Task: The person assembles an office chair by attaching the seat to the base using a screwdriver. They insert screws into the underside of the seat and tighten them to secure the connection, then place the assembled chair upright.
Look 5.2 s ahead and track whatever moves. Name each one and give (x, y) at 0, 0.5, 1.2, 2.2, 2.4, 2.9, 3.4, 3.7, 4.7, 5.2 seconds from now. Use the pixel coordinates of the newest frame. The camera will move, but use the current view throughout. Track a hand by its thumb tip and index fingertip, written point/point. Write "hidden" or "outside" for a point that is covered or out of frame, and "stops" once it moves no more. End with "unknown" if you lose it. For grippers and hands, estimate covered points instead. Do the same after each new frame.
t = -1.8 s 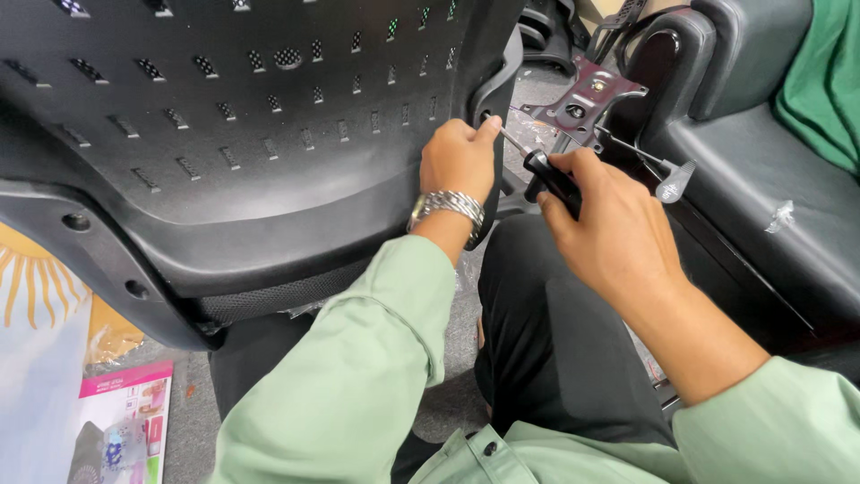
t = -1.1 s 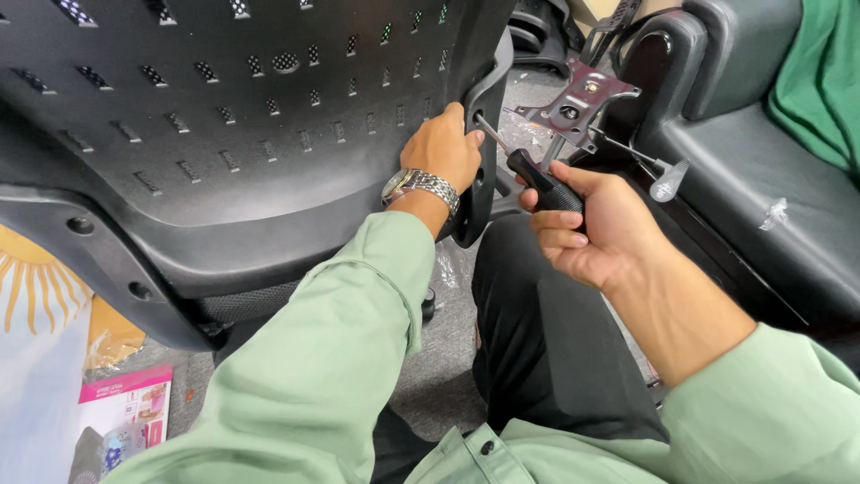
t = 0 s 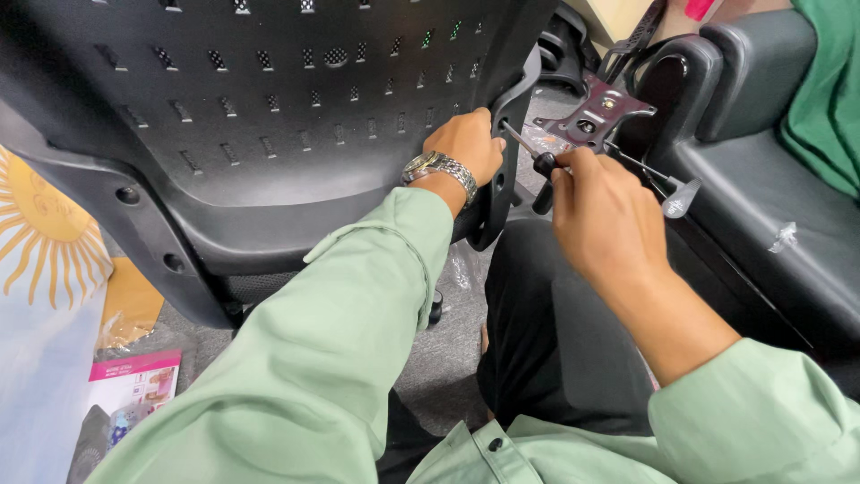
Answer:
right hand: (558, 171)/(567, 166) (561, 176)/(557, 184) (544, 192)/(566, 173) (571, 158)/(568, 171) (556, 174)/(567, 168) (557, 164)/(552, 175) (557, 165)/(557, 175) (551, 167)/(550, 186) (553, 158)/(558, 177) (546, 180)/(557, 181)

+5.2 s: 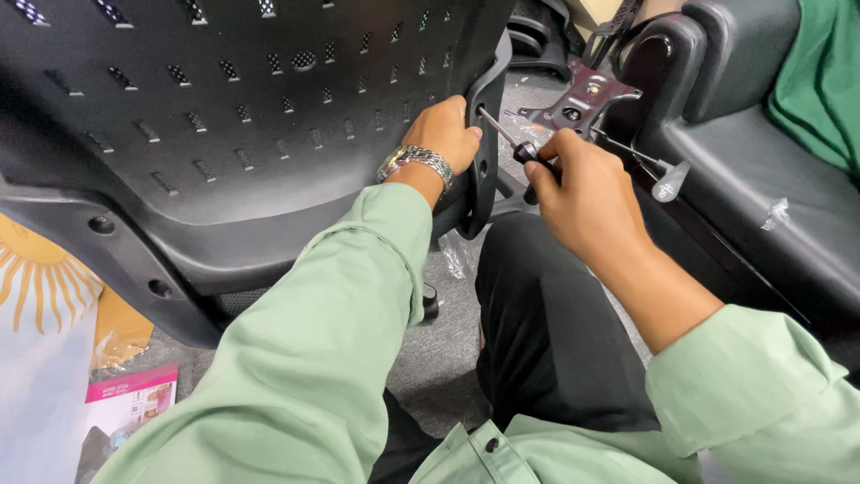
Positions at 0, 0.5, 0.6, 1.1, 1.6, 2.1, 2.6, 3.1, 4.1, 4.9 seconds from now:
left hand: (478, 130)/(464, 122) (475, 130)/(461, 120) (475, 131)/(461, 121) (474, 147)/(461, 150) (484, 229)/(468, 217) (489, 218)/(469, 233) (486, 212)/(469, 222) stops
right hand: (534, 169)/(546, 170) (544, 169)/(548, 164) (543, 167)/(547, 169) (536, 173)/(547, 176) (544, 166)/(549, 165) (543, 155)/(543, 168) (534, 163)/(541, 157) (520, 183)/(535, 180) (540, 159)/(525, 183) (529, 169)/(528, 187)

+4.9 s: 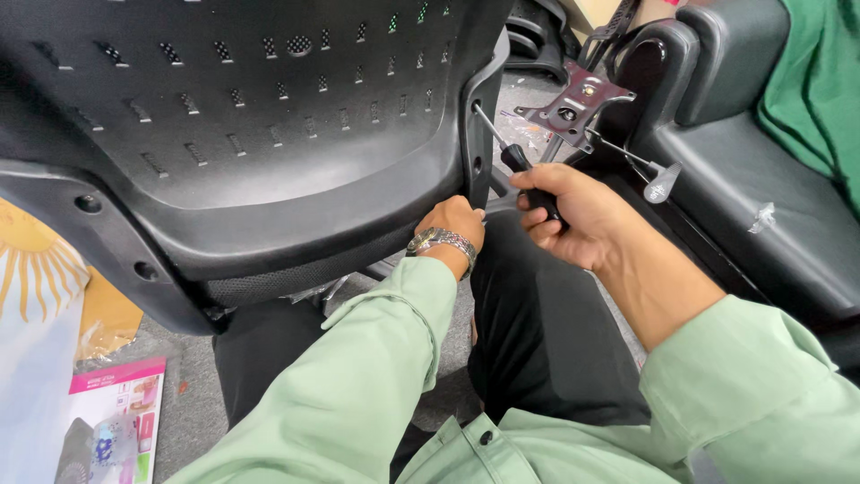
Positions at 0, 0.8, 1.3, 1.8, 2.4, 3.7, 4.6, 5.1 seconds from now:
black office chair seat with backrest and armrests: (253, 132) (252, 129) (248, 136) (247, 132) (249, 129) (246, 121) (242, 123) (238, 123)
right hand: (528, 164)/(526, 183) (523, 173)/(535, 158) (517, 173)/(532, 148) (541, 141)/(525, 158) (537, 144)/(534, 158) (523, 156)/(530, 165) (525, 148)/(521, 159) (526, 144)/(516, 160)

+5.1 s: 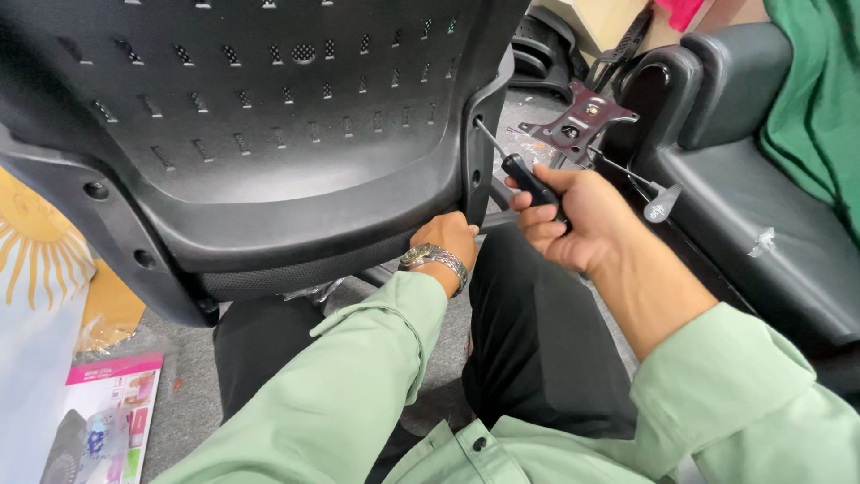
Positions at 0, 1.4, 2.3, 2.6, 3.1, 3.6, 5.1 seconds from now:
black-handled screwdriver: (519, 171) (528, 168) (481, 255) (490, 249) (518, 275) (527, 262) (527, 241)
black office chair seat with backrest and armrests: (258, 132) (265, 128) (272, 142) stops
small brass screw: hidden hidden (397, 193) (407, 193) (467, 189) (471, 192) (476, 180)
left hand: (474, 227)/(462, 234) (477, 226)/(465, 231) (385, 184)/(389, 160) (397, 171)/(402, 154) (471, 185)/(490, 190) (478, 190)/(501, 198) (489, 188)/(494, 208)
right hand: (532, 167)/(522, 181) (538, 155)/(516, 170) (490, 284)/(480, 240) (500, 279)/(490, 226) (533, 285)/(508, 273) (537, 268)/(517, 259) (538, 241)/(515, 246)

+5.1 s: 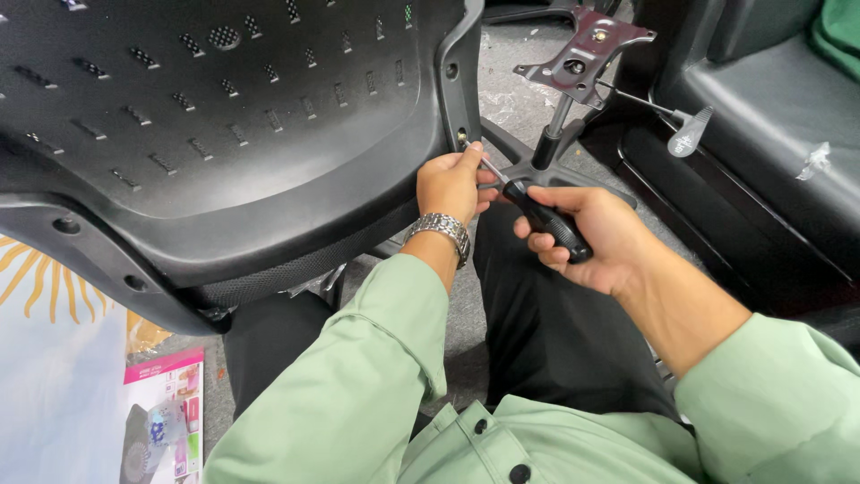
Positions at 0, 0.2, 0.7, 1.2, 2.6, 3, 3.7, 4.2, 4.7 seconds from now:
black-handled screwdriver: (521, 196) (517, 206) (513, 206) (513, 195) (506, 197) (508, 189) (511, 181) stops
left hand: (477, 144)/(487, 164) (479, 144)/(486, 168) (481, 144)/(497, 167) (480, 151)/(502, 173) (488, 149)/(502, 171) (492, 148)/(506, 170) (493, 142)/(513, 166) (491, 138)/(507, 165) (493, 144)/(499, 167)
right hand: (533, 195)/(509, 204) (535, 203)/(514, 214) (538, 217)/(514, 214) (530, 208)/(518, 212) (532, 215)/(515, 208) (536, 210)/(537, 216) (557, 177)/(535, 204) (528, 195)/(530, 187) (509, 209)/(524, 169)

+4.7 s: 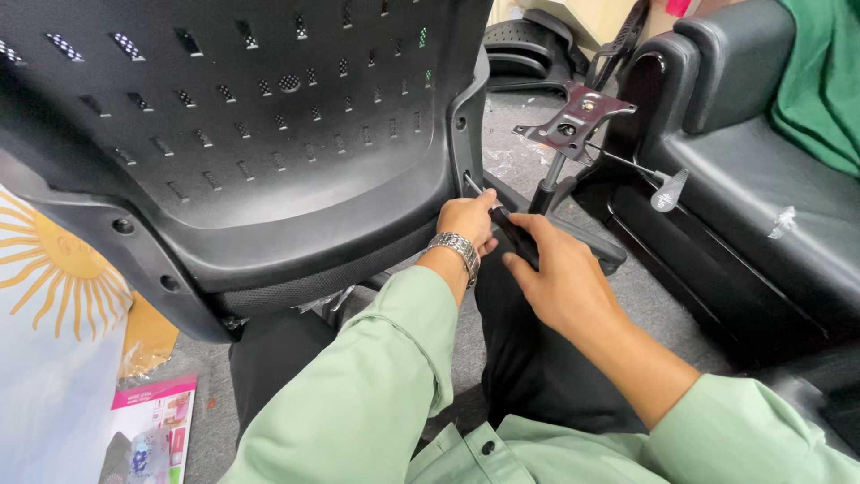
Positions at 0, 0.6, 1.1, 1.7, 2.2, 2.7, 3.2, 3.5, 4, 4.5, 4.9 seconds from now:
black-handled screwdriver: (504, 222) (502, 222) (496, 219) (493, 223) (487, 231) (489, 226) (495, 227) (494, 225) (487, 231) stops
black office chair seat with backrest and armrests: (258, 160) (258, 160) (258, 160) (269, 91) stops
left hand: (492, 189)/(497, 210) (495, 187)/(495, 213) (479, 176)/(476, 206) (471, 159)/(461, 130) (475, 147)/(454, 133) (485, 140)/(460, 132) stops
right hand: (507, 246)/(520, 212) (506, 256)/(520, 225) (497, 258)/(508, 216) (503, 247)/(510, 225) (500, 242)/(501, 259) (508, 228)/(496, 243) (504, 235)/(495, 244) (498, 232)/(507, 231) (501, 246)/(490, 240) (505, 240)/(483, 250) (496, 252)/(506, 254)

